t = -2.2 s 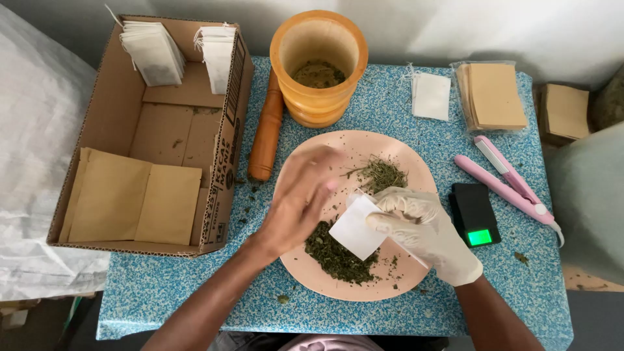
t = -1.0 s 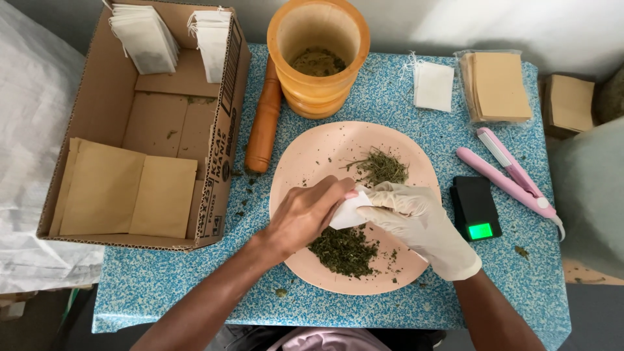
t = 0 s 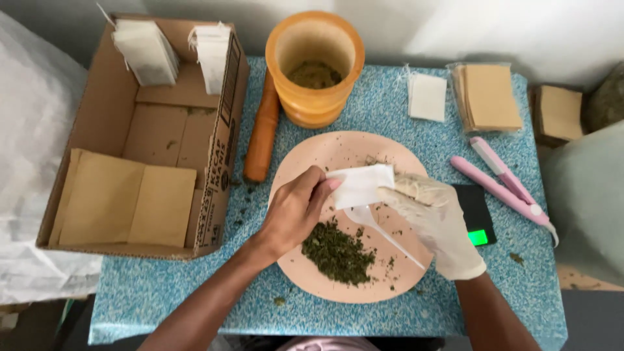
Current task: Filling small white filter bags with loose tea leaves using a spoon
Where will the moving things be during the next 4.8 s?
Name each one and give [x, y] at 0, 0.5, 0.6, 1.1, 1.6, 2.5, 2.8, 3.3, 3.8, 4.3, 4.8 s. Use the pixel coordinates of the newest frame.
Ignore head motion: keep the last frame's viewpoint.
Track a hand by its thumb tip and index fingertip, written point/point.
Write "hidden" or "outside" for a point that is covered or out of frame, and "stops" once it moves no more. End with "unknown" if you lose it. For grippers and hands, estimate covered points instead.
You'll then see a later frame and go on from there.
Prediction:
small white filter bag: [361, 186] [358, 184] [356, 184] [360, 199] [362, 196] [356, 211] [348, 204] [342, 205] [326, 184] [320, 171] [313, 182]
white plastic spoon: [379, 230] [379, 230] [379, 230] [379, 230] [379, 230] [379, 230] [379, 230] [379, 230] [379, 230] [386, 228] [369, 204]
left hand: [331, 181]/[325, 193] [328, 182]/[329, 193] [327, 181]/[330, 192] [331, 186]/[333, 193] [333, 188]/[333, 193] [359, 226]/[361, 194] [355, 218]/[353, 191] [355, 224]/[347, 193] [330, 199]/[324, 173] [326, 183]/[318, 159] [318, 192]/[311, 172]
right hand: [379, 195]/[383, 184] [382, 194]/[381, 190] [381, 192]/[376, 195] [387, 206]/[389, 207] [381, 204]/[385, 195] [358, 217]/[359, 207] [352, 218]/[349, 201] [358, 216]/[359, 200] [383, 234]/[396, 219] [383, 229]/[381, 226] [382, 220]/[369, 212]

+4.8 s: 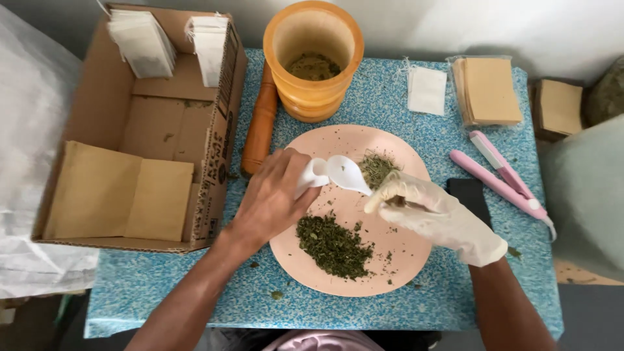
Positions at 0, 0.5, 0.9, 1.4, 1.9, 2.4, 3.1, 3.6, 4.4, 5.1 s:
small white filter bag: [312, 175] [315, 180] [325, 193] [327, 194] [327, 191] [327, 189] [331, 202] [332, 205] [332, 203] [323, 190]
white plastic spoon: [369, 192] [395, 187] [396, 199] [406, 210] [378, 221] [380, 212] [403, 184] [405, 180] [347, 204] [370, 216]
left hand: [317, 186]/[310, 166] [321, 189]/[313, 170] [333, 209]/[323, 181] [332, 207]/[326, 184] [330, 201]/[331, 180] [323, 200]/[331, 177] [331, 219]/[334, 187] [336, 222]/[336, 190] [337, 216]/[334, 188] [323, 203]/[318, 177]
right hand: [380, 214]/[368, 205] [403, 226]/[388, 190] [397, 194]/[391, 183] [462, 185]/[422, 193] [375, 208]/[377, 213] [380, 196]/[380, 202] [424, 167]/[416, 177] [431, 169]/[418, 171] [352, 226]/[356, 207] [380, 213]/[372, 207]

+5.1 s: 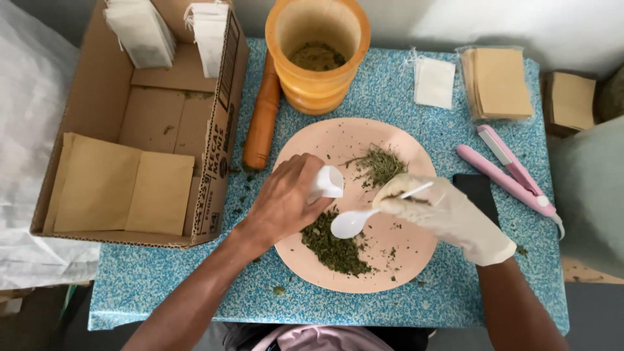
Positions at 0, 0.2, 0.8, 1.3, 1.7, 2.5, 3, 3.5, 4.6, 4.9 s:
small white filter bag: [327, 183] [326, 183] [329, 186] [328, 186] [326, 184] [331, 191] [336, 194] [332, 192] [335, 192] [335, 196]
white plastic spoon: [375, 211] [379, 204] [399, 199] [383, 207] [381, 206] [416, 174] [385, 181] [365, 194] [418, 179] [397, 192]
left hand: [327, 196]/[322, 170] [327, 198]/[323, 170] [327, 201]/[327, 173] [327, 200]/[327, 173] [327, 198]/[326, 172] [335, 210]/[330, 176] [338, 210]/[331, 181] [337, 208]/[330, 176] [347, 210]/[330, 181] [351, 214]/[333, 183]
right hand: [386, 207]/[377, 202] [390, 209]/[380, 199] [397, 191]/[398, 188] [385, 202]/[377, 197] [389, 201]/[377, 196] [439, 164]/[420, 167] [383, 189]/[368, 175] [373, 232]/[398, 234] [444, 168]/[425, 167] [417, 211]/[420, 187]

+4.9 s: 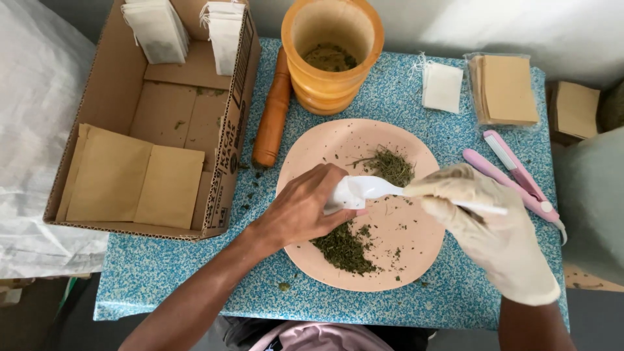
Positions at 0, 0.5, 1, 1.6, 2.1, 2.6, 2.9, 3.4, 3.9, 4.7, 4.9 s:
small white filter bag: [344, 196] [343, 185] [344, 189] [341, 194] [338, 183] stops
white plastic spoon: [409, 192] [427, 209] [397, 212] [428, 205] [407, 195] [388, 205] [383, 214] [387, 213] [408, 212] [397, 201] [393, 217]
left hand: [360, 214]/[342, 183] [343, 203]/[338, 173] [340, 203]/[342, 178] [345, 202]/[343, 181] [339, 196]/[333, 169] [342, 196]/[340, 174] [342, 195]/[341, 173] [342, 196]/[340, 173] [339, 194]/[332, 173] [339, 193]/[338, 171] [340, 195]/[339, 173]
right hand: [428, 211]/[434, 187] [450, 203]/[447, 210] [401, 225]/[413, 220] [439, 197]/[427, 196] [417, 200]/[405, 190] [398, 205]/[391, 193] [393, 212]/[384, 199] [396, 210]/[388, 204] [425, 206]/[414, 209] [407, 201]/[398, 189] [401, 215]/[391, 202]

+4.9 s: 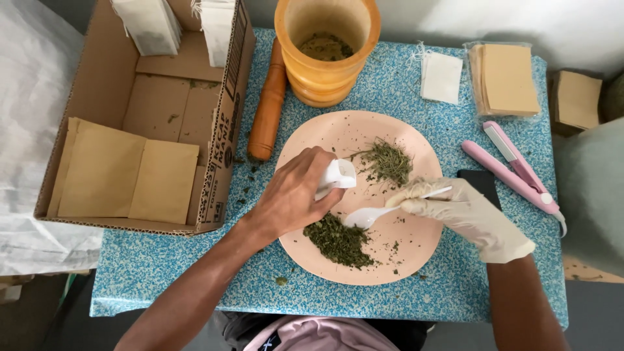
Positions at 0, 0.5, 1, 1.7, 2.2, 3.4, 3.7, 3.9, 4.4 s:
small white filter bag: [336, 176] [336, 175] [338, 178] [342, 189] [341, 190] [340, 184] [340, 183] [341, 185] [340, 188]
white plastic spoon: [391, 209] [406, 211] [392, 207] [428, 178] [419, 166] [435, 182] [430, 176] [434, 172] [395, 190]
left hand: [337, 187]/[336, 164] [336, 185]/[330, 167] [337, 186]/[336, 165] [338, 204]/[342, 177] [351, 210]/[349, 176] [344, 202]/[343, 166] [340, 199]/[340, 164] [342, 201]/[343, 166] [342, 204]/[342, 170]
right hand: [399, 206]/[389, 193] [516, 241]/[411, 209] [406, 204]/[392, 197] [455, 165]/[437, 174] [440, 161]/[420, 158] [458, 176]/[435, 171] [459, 156]/[432, 165] [464, 155]/[438, 162] [417, 208]/[404, 190]

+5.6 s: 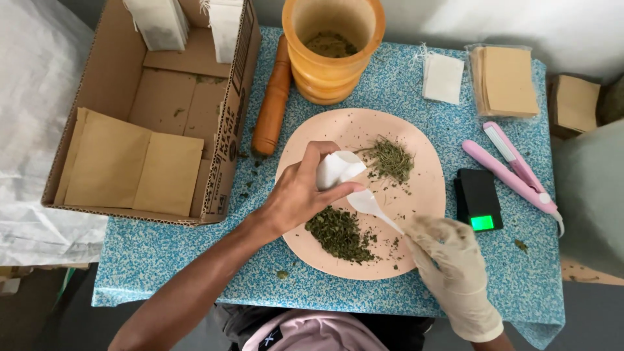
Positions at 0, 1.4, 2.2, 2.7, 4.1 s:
small white filter bag: [338, 170] [363, 155] [353, 180] [360, 195] [333, 164]
white plastic spoon: [383, 216] hidden [386, 217] [386, 217] [387, 199]
left hand: [356, 192]/[334, 148] [361, 184]/[351, 138] [363, 196]/[359, 149] [361, 207]/[370, 167] [334, 173]/[334, 148]
right hand: [408, 240]/[414, 223] [361, 188]/[367, 169] [384, 176]/[379, 185] [385, 185]/[372, 171] [398, 228]/[382, 220]

